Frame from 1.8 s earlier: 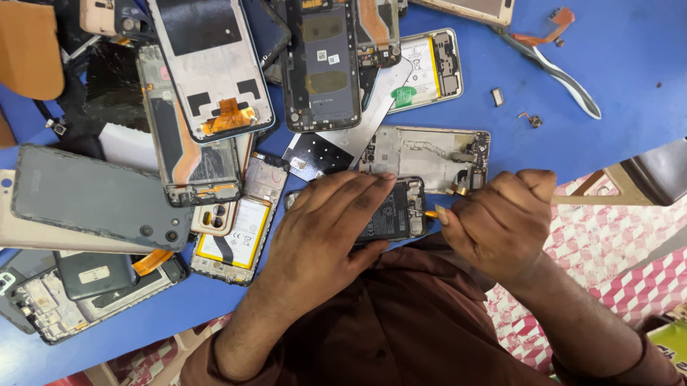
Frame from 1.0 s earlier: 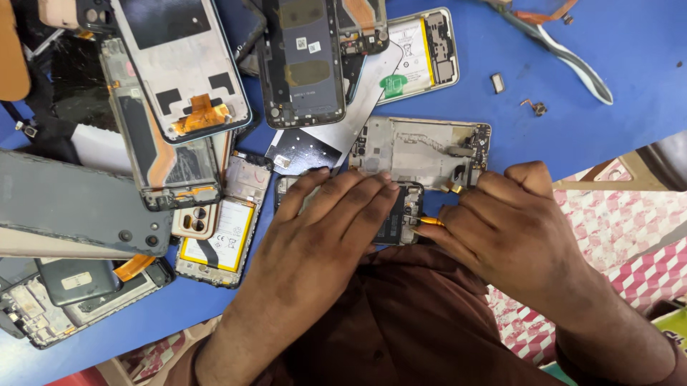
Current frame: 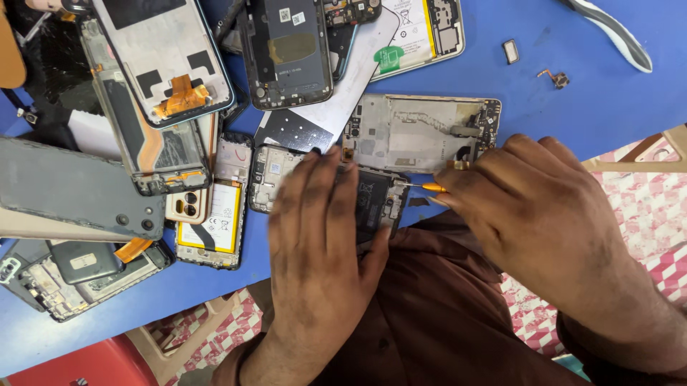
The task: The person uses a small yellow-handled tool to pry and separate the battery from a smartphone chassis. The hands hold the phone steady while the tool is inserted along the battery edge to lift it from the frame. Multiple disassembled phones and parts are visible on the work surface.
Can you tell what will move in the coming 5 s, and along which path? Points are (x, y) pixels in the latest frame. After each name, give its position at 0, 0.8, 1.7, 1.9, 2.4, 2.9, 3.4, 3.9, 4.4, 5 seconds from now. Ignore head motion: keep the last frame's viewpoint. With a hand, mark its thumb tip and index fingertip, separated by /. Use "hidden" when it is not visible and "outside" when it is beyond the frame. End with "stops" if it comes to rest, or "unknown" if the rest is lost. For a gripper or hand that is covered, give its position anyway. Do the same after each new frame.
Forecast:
phone chassis with black battery: (327, 191) (329, 193) (319, 192) (319, 192) (318, 192) (318, 190) (313, 189) (303, 194) (300, 188) (300, 185)
small yellow-handled screwdriver: (434, 188) (420, 197) (412, 196) (411, 195) (407, 194) (411, 197) (401, 196) (390, 226) (387, 228) (382, 225)
left hand: (383, 227)/(345, 164) (381, 229)/(320, 168) (371, 232)/(326, 166) (369, 234)/(326, 167) (368, 232)/(325, 167) (365, 232)/(326, 164) (358, 233)/(322, 162) (333, 256)/(311, 173) (329, 251)/(343, 182) (353, 253)/(351, 192)
right hand: (444, 208)/(449, 183) (420, 210)/(436, 193) (408, 205)/(426, 192) (408, 208)/(425, 201) (401, 203)/(420, 200) (408, 203)/(415, 185) (397, 204)/(411, 195) (400, 246)/(401, 224) (392, 240)/(394, 222) (382, 236)/(386, 222)

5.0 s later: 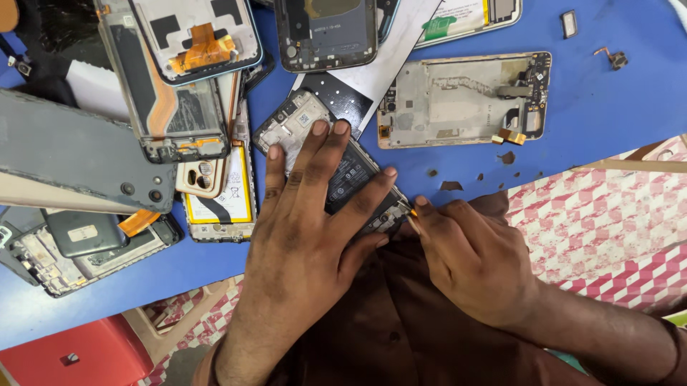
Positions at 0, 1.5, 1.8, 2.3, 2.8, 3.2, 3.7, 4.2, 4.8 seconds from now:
left hand: (386, 241)/(392, 173) (396, 243)/(346, 145) (395, 242)/(345, 147) (395, 242)/(347, 144) (395, 237)/(348, 146) (393, 242)/(347, 147) (397, 241)/(348, 147) (396, 239)/(348, 146) (398, 234)/(344, 147)
right hand: (414, 224)/(420, 209) (431, 223)/(437, 223) (431, 220)/(441, 220) (430, 219)/(446, 223) (431, 216)/(444, 219) (424, 217)/(434, 219) (423, 216)/(434, 216) (421, 214)/(432, 214) (423, 210)/(437, 216)

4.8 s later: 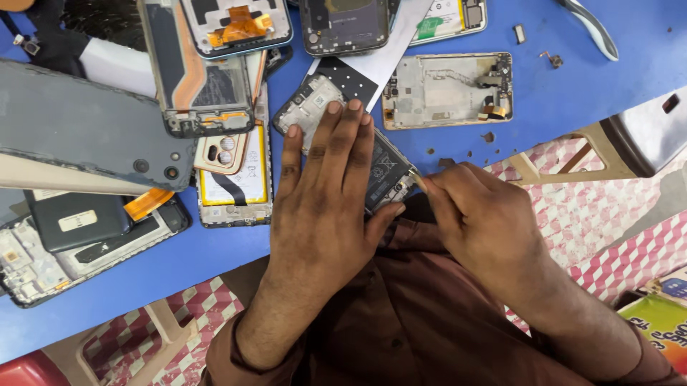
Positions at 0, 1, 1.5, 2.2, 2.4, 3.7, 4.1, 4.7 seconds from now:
small yellow-handled screwdriver: (420, 179) (433, 185) (425, 193) (420, 200) (419, 199) (413, 198) stops
left hand: (402, 207)/(361, 123) (387, 217)/(373, 128) (385, 223)/(344, 125) (388, 223)/(350, 133) stops
right hand: (424, 183)/(436, 188) (438, 197)/(441, 186) (434, 207)/(431, 184) (428, 218)/(428, 194) (423, 211)/(424, 189) (418, 205)/(422, 191) (415, 203)/(420, 189) (422, 210)/(421, 192)

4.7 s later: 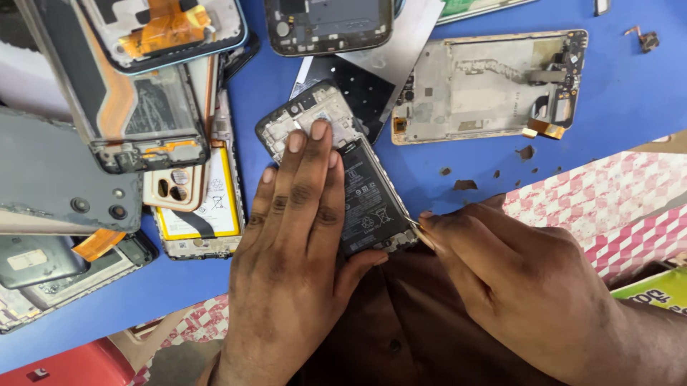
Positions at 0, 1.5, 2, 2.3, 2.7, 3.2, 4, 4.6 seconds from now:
phone chassis with black battery: (337, 172) (338, 165) (348, 171) (363, 182) (361, 174) (360, 176) (356, 173) (352, 169)
small yellow-handled screwdriver: (422, 228) (428, 221) (431, 228) (434, 217) (454, 230) (448, 234) (439, 237) (431, 240)
left hand: (388, 261)/(336, 154) (387, 253)/(335, 152) (393, 250)/(344, 152) (401, 257)/(358, 166) (399, 244)/(349, 159) (399, 241)/(348, 159) (397, 241)/(356, 160) (392, 243)/(356, 160)
right hand: (434, 250)/(434, 228) (436, 241)/(444, 218) (437, 233)/(445, 206) (445, 226)/(448, 192) (462, 252)/(467, 213) (458, 255)/(458, 217) (444, 256)/(444, 225) (427, 248)/(440, 230)

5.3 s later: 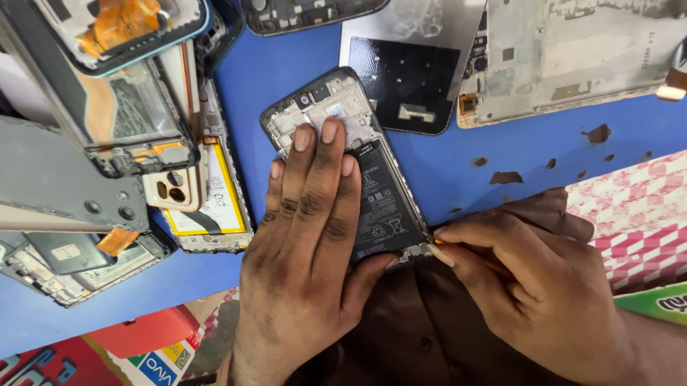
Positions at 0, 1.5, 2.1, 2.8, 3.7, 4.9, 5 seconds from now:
small yellow-handled screwdriver: (440, 241) (435, 233) (434, 234) (430, 230) (435, 231) stops
left hand: (398, 259)/(351, 160) (398, 251)/(347, 157) (400, 253)/(344, 156) (400, 254)/(342, 155) stops
right hand: (445, 250)/(454, 230) (439, 239)/(452, 230) (439, 242)/(455, 236) (437, 236)/(448, 231) (439, 249)/(446, 228) (442, 243)/(451, 228) (444, 239)/(451, 228)

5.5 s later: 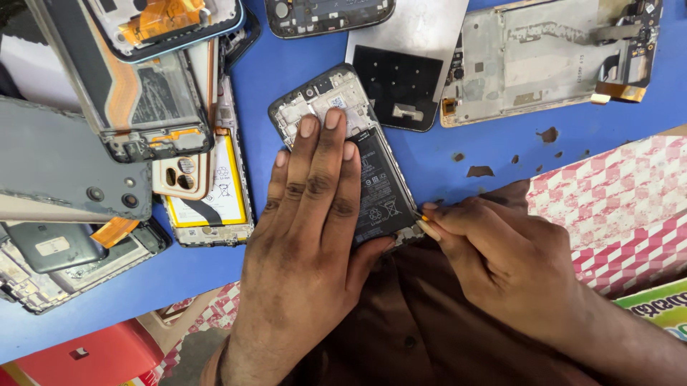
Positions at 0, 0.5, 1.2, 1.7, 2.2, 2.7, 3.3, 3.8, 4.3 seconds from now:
phone chassis with black battery: (347, 162) (344, 162) (348, 169) (355, 171) (351, 166) (332, 170) (325, 169) (334, 165) (343, 166)
small yellow-handled screwdriver: (425, 218) (423, 220) (432, 215) (440, 218) (458, 213) (438, 209) (411, 216) (410, 222) (426, 217)
left hand: (391, 247)/(353, 145) (392, 248)/(349, 148) (394, 251)/(353, 151) (394, 247)/(353, 151) (366, 253)/(321, 227) (382, 266)/(320, 181) (392, 240)/(332, 163) (397, 234)/(349, 155) (400, 210)/(388, 159)
right hand: (431, 219)/(435, 207) (425, 222)/(432, 210) (443, 222)/(442, 218) (448, 237)/(447, 210) (447, 225)/(443, 195) (445, 215)/(438, 193) (426, 233)/(416, 209) (431, 236)/(418, 214) (435, 232)/(438, 214)

